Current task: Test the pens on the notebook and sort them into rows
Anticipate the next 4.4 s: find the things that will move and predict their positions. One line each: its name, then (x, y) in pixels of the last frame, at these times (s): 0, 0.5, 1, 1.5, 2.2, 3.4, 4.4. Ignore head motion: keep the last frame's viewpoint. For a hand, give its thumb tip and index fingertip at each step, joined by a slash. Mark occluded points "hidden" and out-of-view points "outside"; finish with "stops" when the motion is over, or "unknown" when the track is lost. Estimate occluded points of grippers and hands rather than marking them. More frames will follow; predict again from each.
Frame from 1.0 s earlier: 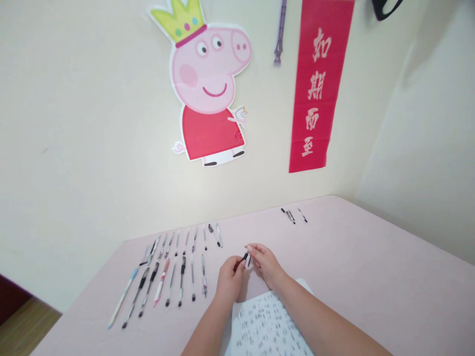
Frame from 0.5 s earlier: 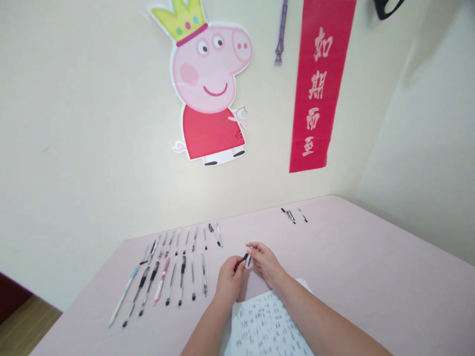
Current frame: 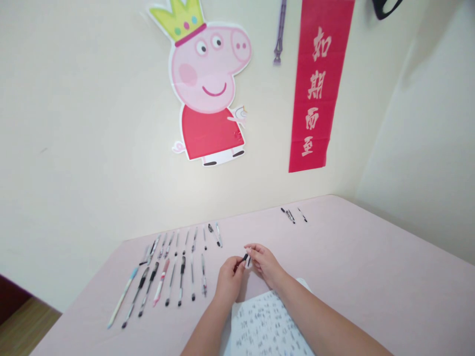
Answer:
left hand: (244, 263)/(247, 265) (243, 263)/(247, 265) (243, 262)/(245, 263) (243, 262)/(246, 263) (243, 264)/(243, 262) (236, 259)/(237, 257) (242, 262)/(246, 256)
right hand: (247, 250)/(248, 251) (247, 250)/(248, 250) (246, 250)/(249, 253) (246, 250)/(249, 254) (248, 249)/(249, 252) (248, 266)/(242, 266) (250, 246)/(250, 249)

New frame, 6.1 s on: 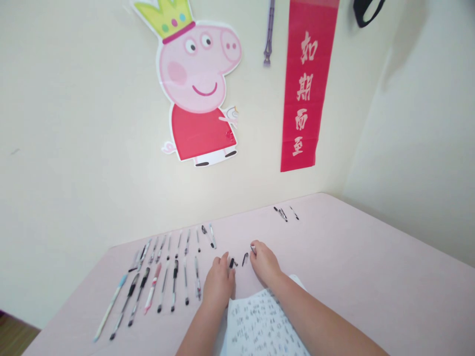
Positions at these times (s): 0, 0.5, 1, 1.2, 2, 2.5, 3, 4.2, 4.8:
clear pen barrel with black grip: (231, 269) (231, 268) (240, 268) (240, 267) (239, 262) (251, 251) (269, 241) (306, 228) (306, 229)
left hand: (230, 270)/(227, 254) (226, 280)/(230, 269) (235, 273)/(240, 258) (229, 272)/(235, 255) (225, 271)/(231, 258) stops
right hand: (253, 253)/(250, 248) (253, 258)/(250, 256) (245, 257)/(243, 259) (239, 261)/(240, 255) (240, 273)/(234, 256) (259, 257)/(247, 245) (277, 244)/(266, 236) (312, 235)/(306, 225) (311, 234)/(305, 225)

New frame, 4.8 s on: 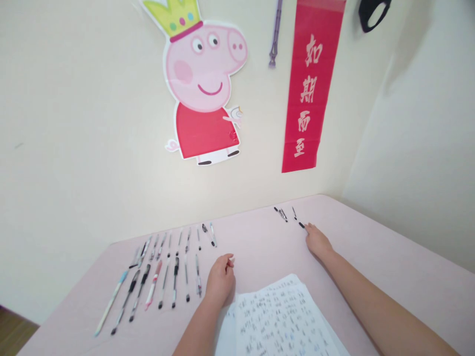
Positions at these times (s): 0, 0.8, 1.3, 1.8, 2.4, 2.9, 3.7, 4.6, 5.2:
white pen with light blue end: (214, 234) (214, 234) (214, 234) (214, 234) (221, 237) (233, 247) (239, 259) stops
right hand: (311, 235)/(305, 226) (245, 264)/(245, 268) (243, 269)/(240, 273) (242, 269)/(239, 272) (242, 267)/(239, 271) (244, 262)/(241, 266) (245, 246)/(243, 259) (239, 253)/(242, 267) (241, 251)/(244, 259)

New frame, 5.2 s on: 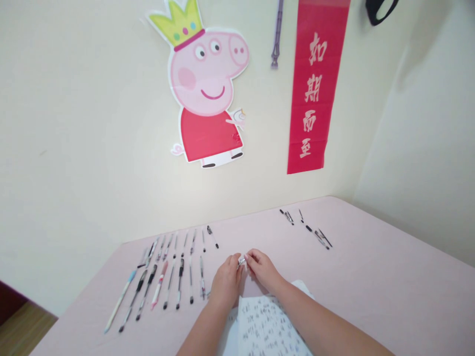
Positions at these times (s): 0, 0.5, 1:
left hand: (240, 265)/(242, 258) (237, 264)/(240, 268) (238, 264)/(244, 262)

